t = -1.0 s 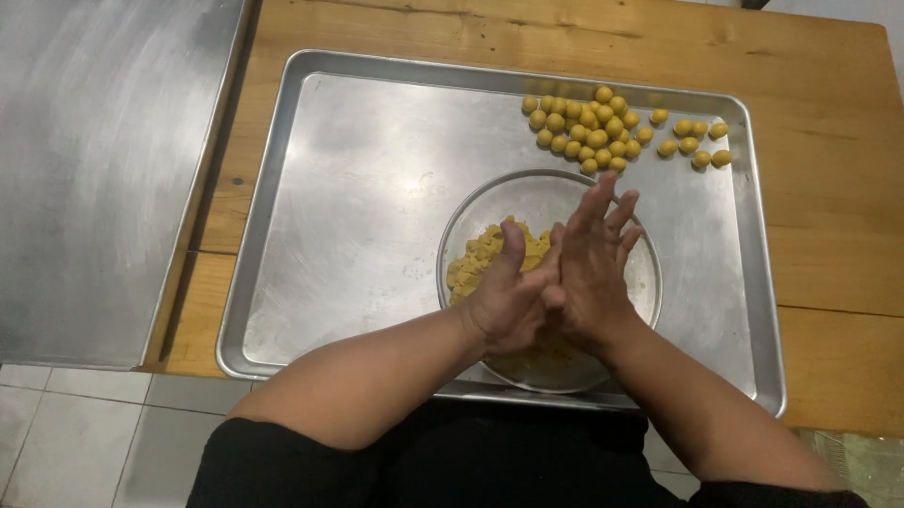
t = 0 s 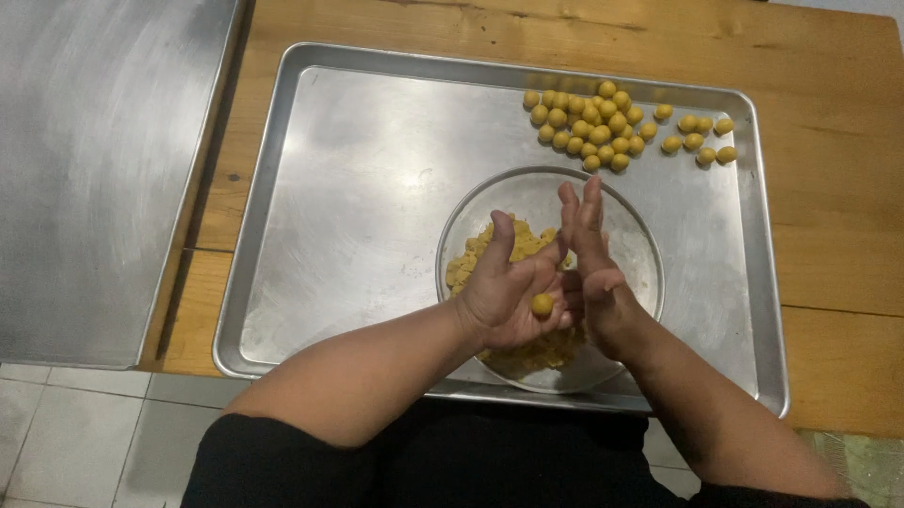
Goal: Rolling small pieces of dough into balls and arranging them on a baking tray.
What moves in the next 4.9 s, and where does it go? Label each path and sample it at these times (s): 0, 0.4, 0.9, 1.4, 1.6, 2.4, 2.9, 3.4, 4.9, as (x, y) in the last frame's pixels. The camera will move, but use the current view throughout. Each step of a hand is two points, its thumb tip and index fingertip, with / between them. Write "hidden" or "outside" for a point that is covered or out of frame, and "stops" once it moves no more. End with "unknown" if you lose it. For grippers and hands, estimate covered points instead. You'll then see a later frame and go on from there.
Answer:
yellow dough ball: (541, 305) hidden hidden hidden hidden (536, 264) (532, 138) (566, 114) (538, 118)
left hand: (482, 212)/(595, 231) (477, 208)/(565, 214) (487, 207)/(593, 232) (495, 210)/(598, 221) (496, 215)/(593, 226) (525, 185)/(567, 239) (537, 72)/(540, 126) (564, 50)/(550, 100) (530, 218)/(532, 221)
right hand: (626, 280)/(589, 181) (486, 387)/(498, 269) (500, 370)/(526, 247) (499, 362)/(530, 241) (533, 301)/(588, 174) (581, 279)/(577, 264) (582, 280)/(570, 270) (580, 280)/(567, 269) (574, 282)/(574, 280)

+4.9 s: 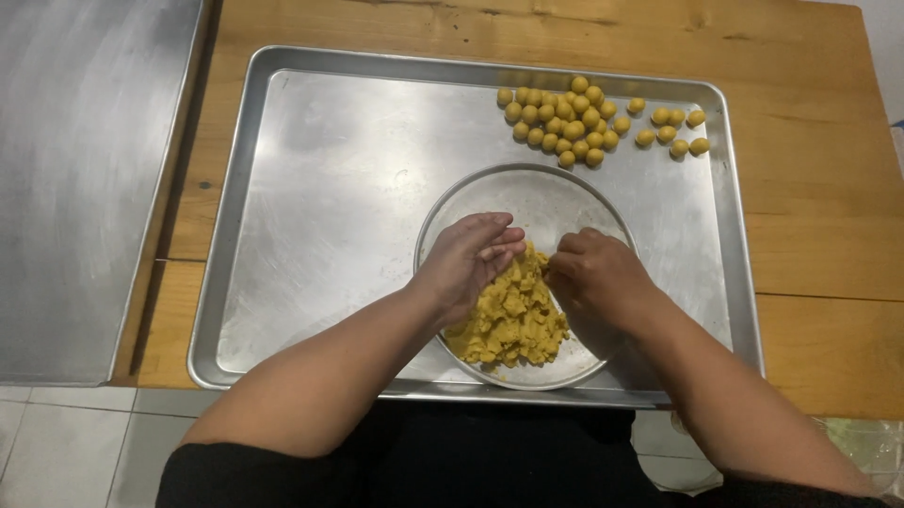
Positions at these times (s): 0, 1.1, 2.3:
left hand: (504, 215)/(508, 218) (477, 201)/(543, 220) (475, 206)/(546, 219)
right hand: (554, 276)/(553, 275) (565, 273)/(561, 252) (552, 283)/(541, 273)

